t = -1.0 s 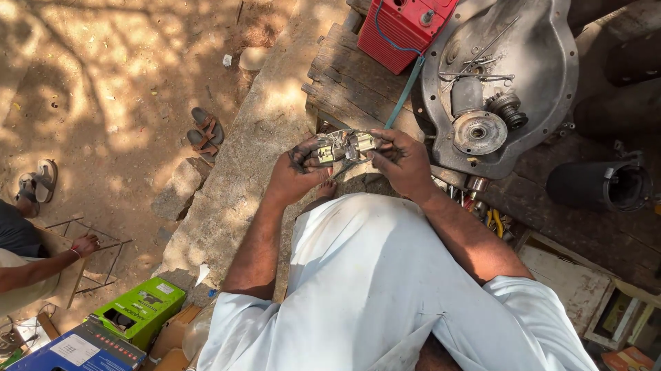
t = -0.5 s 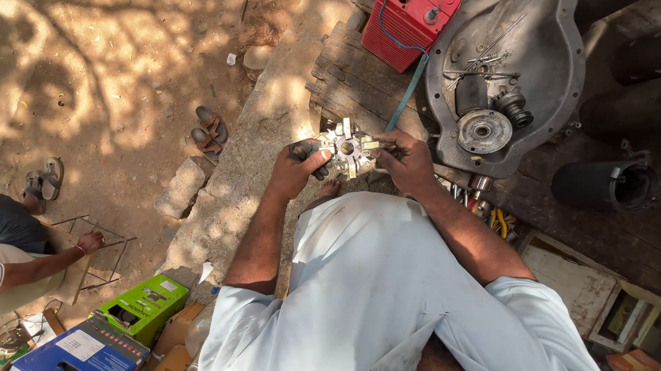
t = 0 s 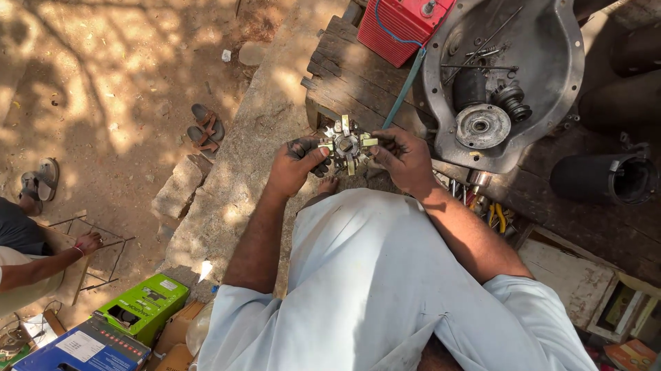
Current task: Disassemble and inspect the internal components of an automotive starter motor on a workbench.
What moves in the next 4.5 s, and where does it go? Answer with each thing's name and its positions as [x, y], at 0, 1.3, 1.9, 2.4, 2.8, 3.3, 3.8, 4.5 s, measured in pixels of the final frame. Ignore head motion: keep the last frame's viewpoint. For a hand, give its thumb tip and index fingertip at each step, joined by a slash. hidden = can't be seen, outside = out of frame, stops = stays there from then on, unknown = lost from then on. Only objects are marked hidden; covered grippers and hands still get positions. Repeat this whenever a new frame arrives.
metal starter brush holder: [346, 144] [307, 66] [306, 71] [308, 73] [316, 68] stops
left hand: [324, 150]/[325, 146] [295, 82]/[285, 60] [288, 79]/[285, 68] [289, 80]/[287, 68] [293, 82]/[284, 62] [270, 98]/[259, 81] [276, 149]/[268, 135] [263, 202]/[253, 193]
right hand: [372, 149]/[373, 136] [439, 236]/[444, 235] [415, 273]/[414, 279] [411, 273]/[410, 276] [414, 280]/[415, 281] [429, 278]/[433, 281] [439, 242]/[448, 242] [444, 159]/[485, 152]

